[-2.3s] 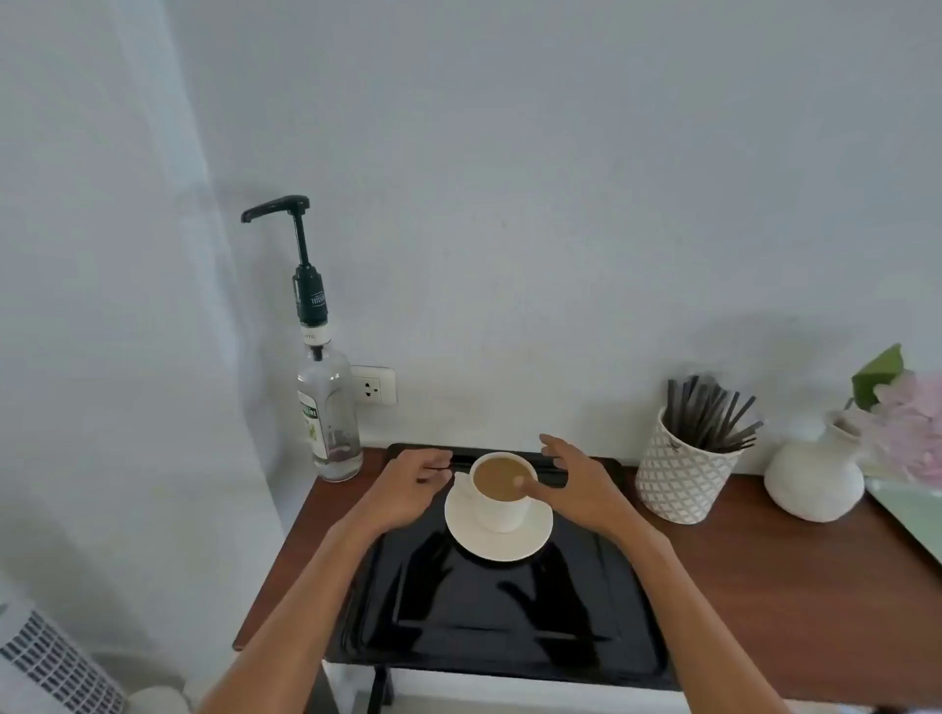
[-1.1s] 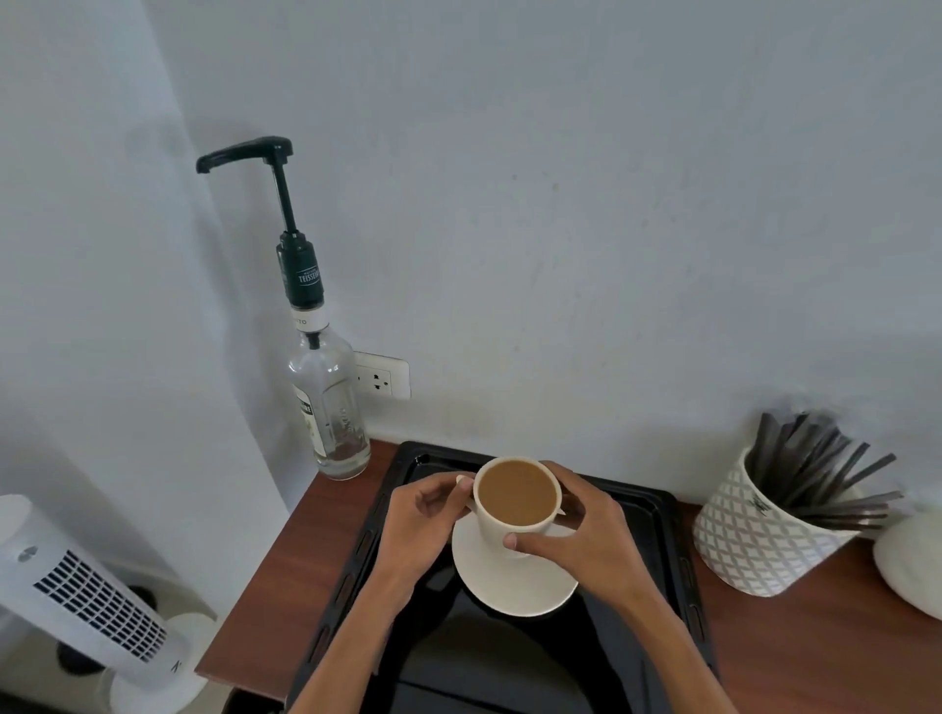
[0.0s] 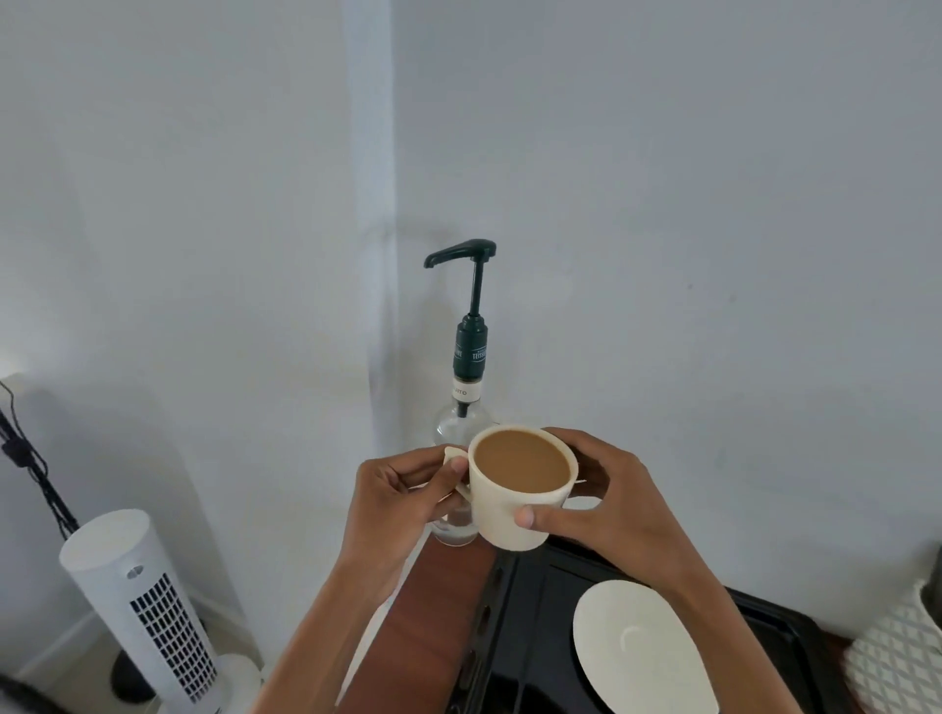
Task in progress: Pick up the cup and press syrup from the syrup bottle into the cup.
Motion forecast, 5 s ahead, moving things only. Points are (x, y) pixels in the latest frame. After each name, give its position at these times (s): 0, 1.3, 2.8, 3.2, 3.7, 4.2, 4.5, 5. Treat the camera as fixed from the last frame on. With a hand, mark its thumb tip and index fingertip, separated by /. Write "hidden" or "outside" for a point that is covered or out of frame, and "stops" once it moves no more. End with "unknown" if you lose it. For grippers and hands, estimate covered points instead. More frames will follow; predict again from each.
cream coffee cup: (520, 486) (394, 323) (402, 299) (404, 303) (399, 302) (393, 295) (398, 297) (400, 302)
left hand: (460, 460)/(474, 446) (347, 302)/(358, 293) (349, 277)/(367, 270) (353, 281)/(368, 275) (346, 280)/(365, 272) (343, 272)/(360, 263) (345, 274)/(363, 266) (347, 276)/(366, 271)
right hand: (516, 518)/(528, 441) (420, 182)/(414, 261) (443, 192)/(425, 269) (441, 199)/(428, 276) (433, 195)/(427, 276) (437, 186)/(427, 270) (441, 190)/(431, 269) (445, 199)/(434, 277)

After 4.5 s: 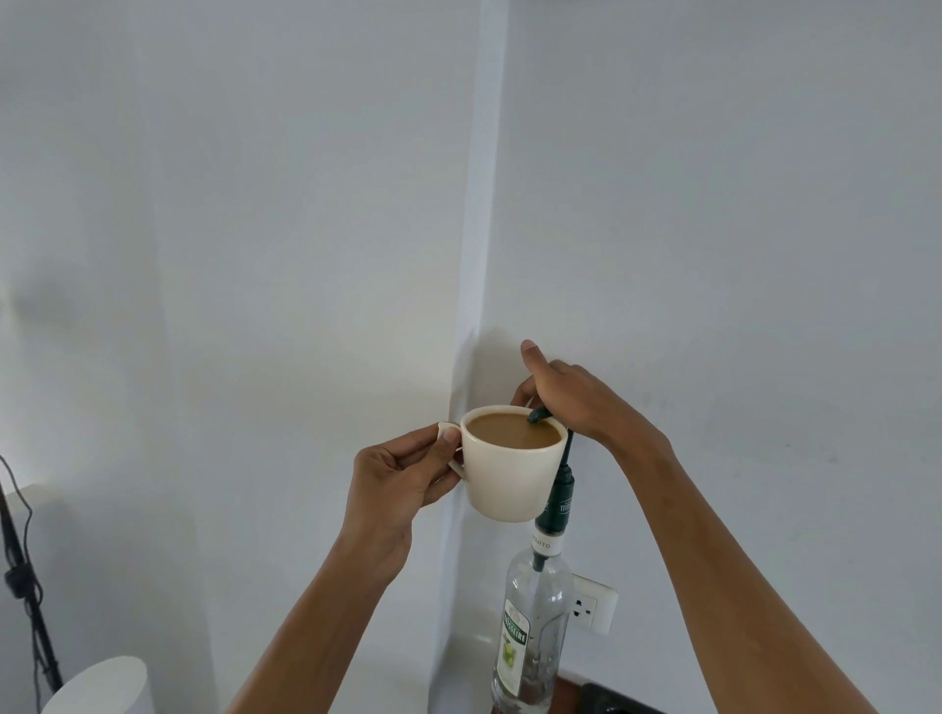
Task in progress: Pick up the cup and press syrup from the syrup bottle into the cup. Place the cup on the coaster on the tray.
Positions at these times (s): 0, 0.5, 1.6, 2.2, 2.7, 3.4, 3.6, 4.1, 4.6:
cream coffee cup: (512, 462) (514, 467) (514, 468) (509, 464) (502, 470) (506, 484) (514, 494) (618, 589) outside
left hand: (450, 431)/(462, 420) (452, 434)/(464, 424) (451, 437)/(464, 427) (449, 434)/(462, 423) (442, 440)/(454, 429) (448, 454)/(459, 444) (452, 465)/(466, 453) (558, 558)/(564, 535) (738, 694)/(735, 667)
right hand: (526, 342)/(509, 411) (528, 349)/(511, 418) (523, 338)/(509, 417) (531, 344)/(511, 413) (530, 350)/(508, 420) (534, 332)/(509, 401) (558, 320)/(528, 369) (722, 575)/(684, 521) outside/(819, 687)

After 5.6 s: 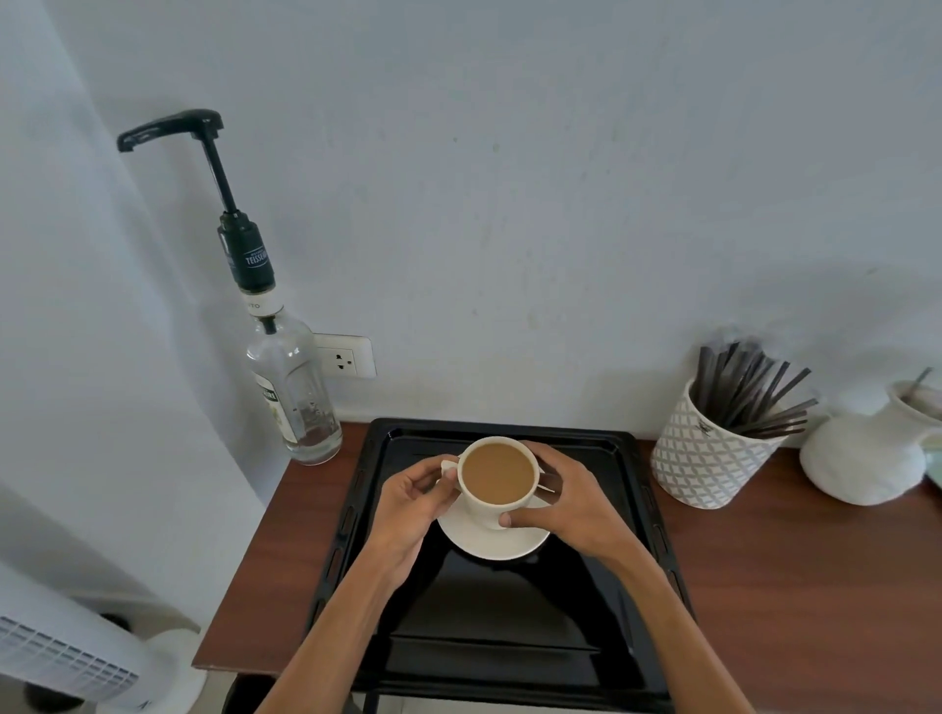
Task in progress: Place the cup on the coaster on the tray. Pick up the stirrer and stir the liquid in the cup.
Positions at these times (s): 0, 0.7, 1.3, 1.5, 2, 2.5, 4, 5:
thin brown stirrer: hidden hidden hidden hidden hidden (685, 375) (483, 438) (531, 424)
right hand: (496, 525)/(505, 450) (551, 502)/(561, 434) (750, 442)/(771, 411) (778, 445)/(803, 420) (763, 425)/(758, 421) (691, 320)/(684, 319) (483, 427)/(476, 431) (535, 410)/(529, 418)

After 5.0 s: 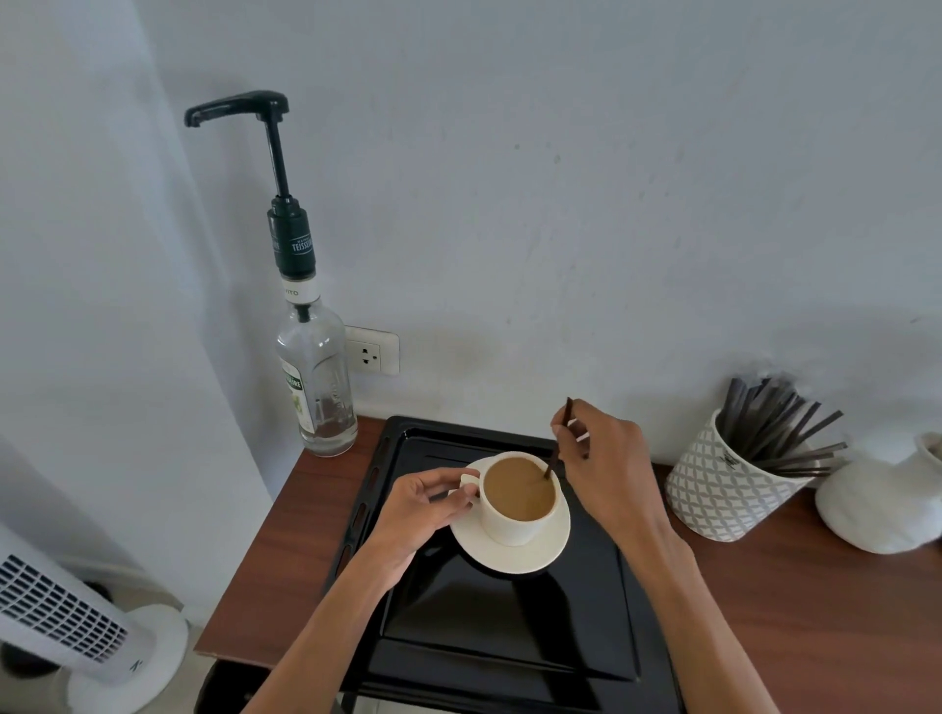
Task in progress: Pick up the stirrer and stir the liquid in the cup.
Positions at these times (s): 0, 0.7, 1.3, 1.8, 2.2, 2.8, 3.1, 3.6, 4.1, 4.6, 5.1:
thin brown stirrer: (558, 439) (563, 453) (546, 460) (569, 454) (531, 433) (536, 443) (574, 457) (547, 447) (568, 479) (583, 463) (578, 452)
right hand: (563, 425)/(556, 433) (570, 441)/(562, 450) (552, 448)/(544, 455) (576, 446)/(567, 450) (539, 420)/(529, 420) (543, 434)/(532, 429) (582, 451)/(568, 450) (553, 439)/(536, 434) (577, 469)/(562, 485) (594, 452)/(584, 471) (589, 442)/(573, 455)

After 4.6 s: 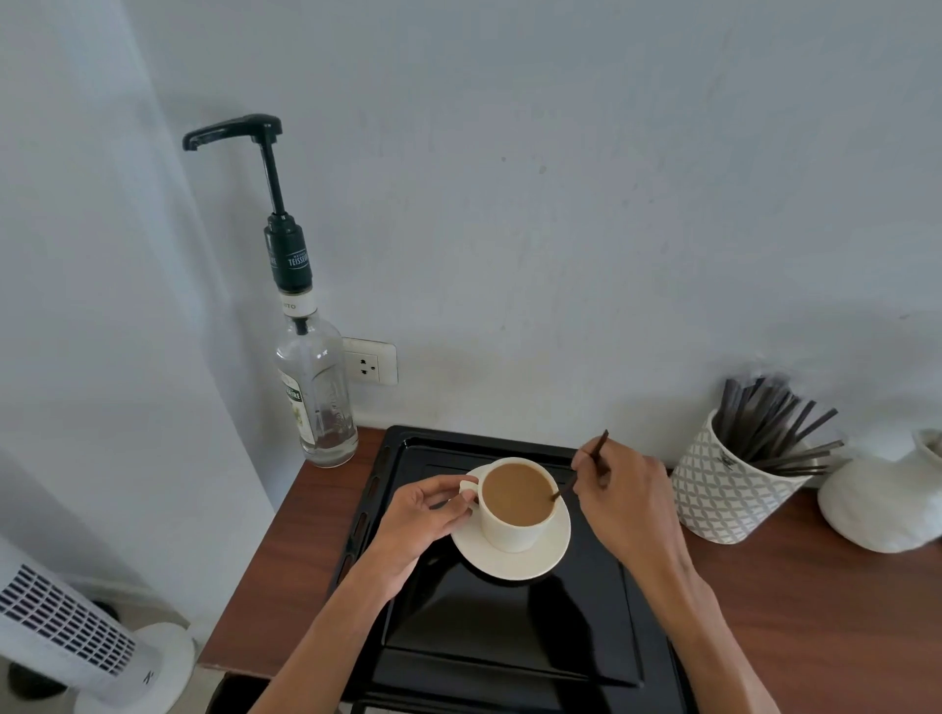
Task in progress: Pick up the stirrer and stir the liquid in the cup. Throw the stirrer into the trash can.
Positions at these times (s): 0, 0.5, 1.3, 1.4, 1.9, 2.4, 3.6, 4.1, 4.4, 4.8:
thin brown stirrer: (580, 467) (575, 456) (547, 469) (544, 457) (542, 458) (554, 457) (579, 483) (343, 559) (156, 580) (187, 630)
left hand: (475, 492)/(482, 480) (473, 493)/(479, 480) (474, 493)/(480, 481) (475, 494)/(481, 481) (474, 494)/(481, 483) (475, 494)/(481, 483) (328, 513)/(332, 479) (107, 601)/(103, 548) (54, 633)/(50, 560) (143, 637)/(141, 558)
right hand: (591, 455)/(581, 474) (585, 446)/(569, 459) (555, 454)/(539, 474) (554, 446)/(537, 458) (552, 447)/(537, 463) (567, 447)/(552, 462) (616, 483)/(588, 478) (359, 552)/(325, 544) (193, 579)/(171, 574) (203, 622)/(197, 624)

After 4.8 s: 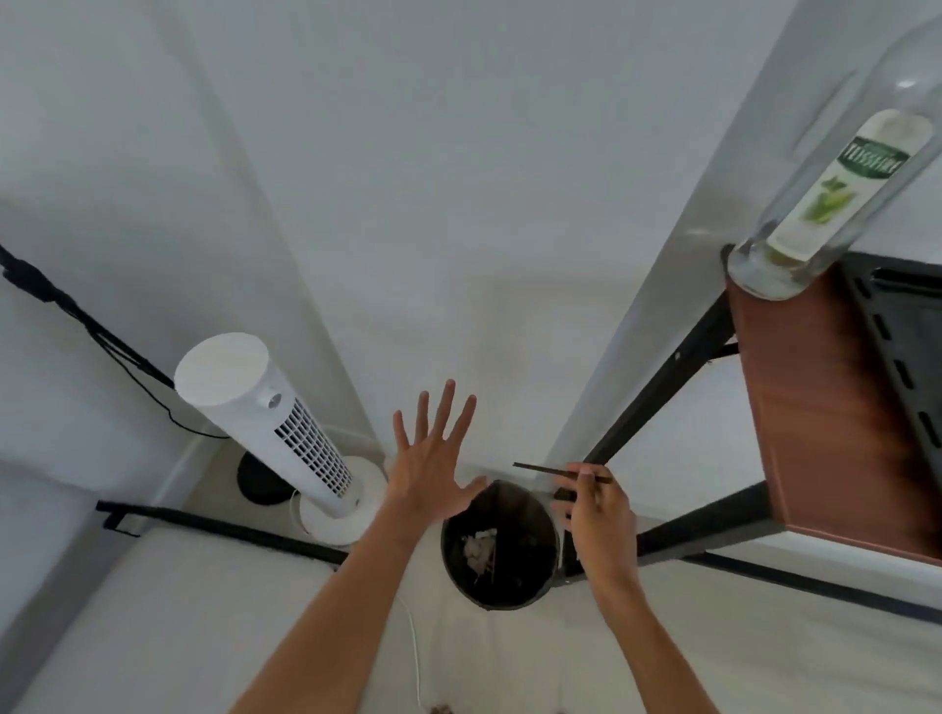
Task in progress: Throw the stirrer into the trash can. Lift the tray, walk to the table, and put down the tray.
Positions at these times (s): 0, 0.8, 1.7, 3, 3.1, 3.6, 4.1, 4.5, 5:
thin brown stirrer: (562, 473) (526, 510) hidden hidden hidden hidden hidden hidden hidden
left hand: (493, 473)/(469, 394) (485, 441)/(477, 384) (476, 457)/(475, 395) (751, 445)/(652, 296) (857, 453)/(748, 294) outside outside (940, 370)/(895, 306) outside/(903, 308)
right hand: (587, 467)/(567, 467) (533, 508)/(528, 509) (515, 496)/(525, 490) outside outside outside outside outside outside

